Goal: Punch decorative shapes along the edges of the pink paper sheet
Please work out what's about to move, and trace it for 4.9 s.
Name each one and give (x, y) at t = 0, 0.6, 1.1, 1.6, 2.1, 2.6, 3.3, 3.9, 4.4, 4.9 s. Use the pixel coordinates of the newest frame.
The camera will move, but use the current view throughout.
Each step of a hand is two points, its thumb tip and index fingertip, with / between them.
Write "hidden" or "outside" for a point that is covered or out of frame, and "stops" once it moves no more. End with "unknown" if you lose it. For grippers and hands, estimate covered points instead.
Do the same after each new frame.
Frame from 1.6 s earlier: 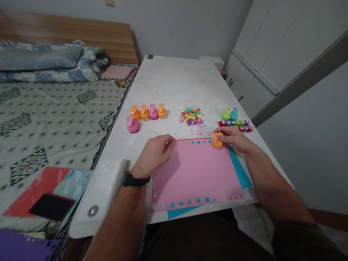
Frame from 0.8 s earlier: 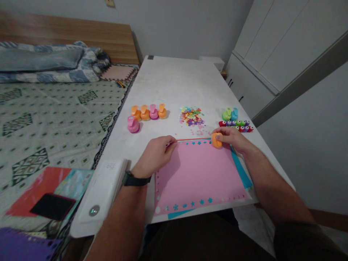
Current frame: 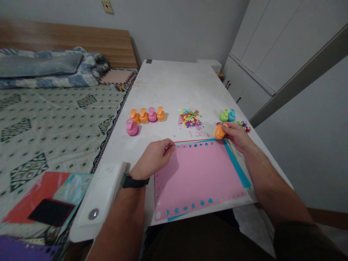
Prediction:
pink paper sheet: (198, 175) (199, 180) (202, 184) (198, 189) (200, 186) stops
orange craft punch: (220, 132) (216, 133) (182, 126) (174, 124) (166, 121) (179, 117) (189, 119) (184, 117) (160, 118) (161, 119)
left hand: (174, 147)/(175, 149) (181, 153)/(176, 150) (182, 153)/(179, 155) stops
right hand: (222, 126)/(219, 126) (218, 128)/(216, 127) (178, 122)/(184, 121) unknown

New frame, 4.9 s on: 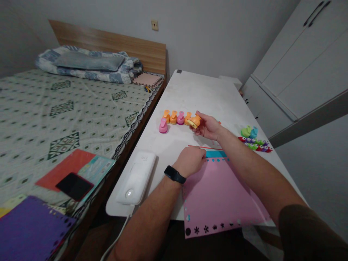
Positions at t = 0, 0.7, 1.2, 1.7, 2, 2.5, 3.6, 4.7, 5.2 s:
pink paper sheet: (223, 194) (221, 194) (224, 193) (222, 192) (221, 190) (221, 187) stops
orange craft punch: (194, 123) (172, 127) stops
green craft punch: (246, 132) (246, 132) (246, 132) (246, 132) (248, 128) (249, 143) (248, 145) (246, 152) (247, 153)
right hand: (196, 112)/(191, 123) (171, 122)/(175, 128) (199, 117)/(200, 118) (244, 127)/(250, 128) (242, 124)/(247, 124) (241, 140)/(241, 136) (240, 143)/(238, 138) (239, 149)/(235, 148) (237, 146)/(236, 149)

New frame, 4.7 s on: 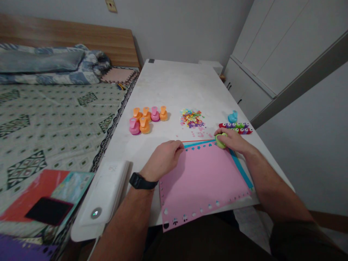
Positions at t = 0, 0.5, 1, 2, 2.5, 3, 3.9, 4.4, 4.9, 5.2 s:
green craft punch: (221, 141) (221, 142) (221, 142) (221, 142) (221, 143) (221, 143) (222, 140) (233, 131) (226, 136) (214, 128)
right hand: (219, 137)/(216, 137) (217, 135)/(217, 137) (218, 131)/(215, 137) (218, 132)/(216, 137) (218, 133)/(216, 138) (219, 132)/(216, 137) (222, 130)/(217, 133) (239, 122)/(232, 123) (226, 124)/(222, 126) (212, 117)/(211, 120)

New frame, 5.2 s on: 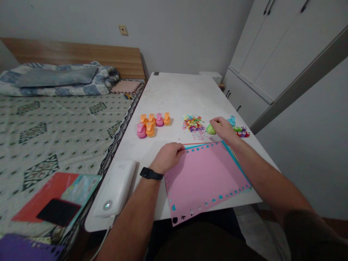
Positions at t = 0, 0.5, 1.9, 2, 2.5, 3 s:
pink paper sheet: (206, 179) (205, 178) (204, 180) (204, 180) (203, 180) (198, 181)
green craft punch: (211, 129) (205, 123) (206, 127) (206, 126) (192, 127) (174, 133)
right hand: (211, 121)/(210, 124) (205, 115)/(207, 117) (206, 116)/(207, 121) (206, 115)/(207, 121) (191, 118)/(193, 121) (168, 122)/(174, 130)

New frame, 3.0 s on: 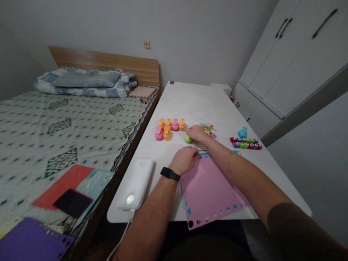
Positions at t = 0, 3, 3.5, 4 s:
smartphone in red case: (72, 203) hidden hidden (190, 221)
right hand: (184, 127)/(189, 135) (236, 182)/(236, 174) (239, 187)/(238, 178) (239, 189)/(236, 179)

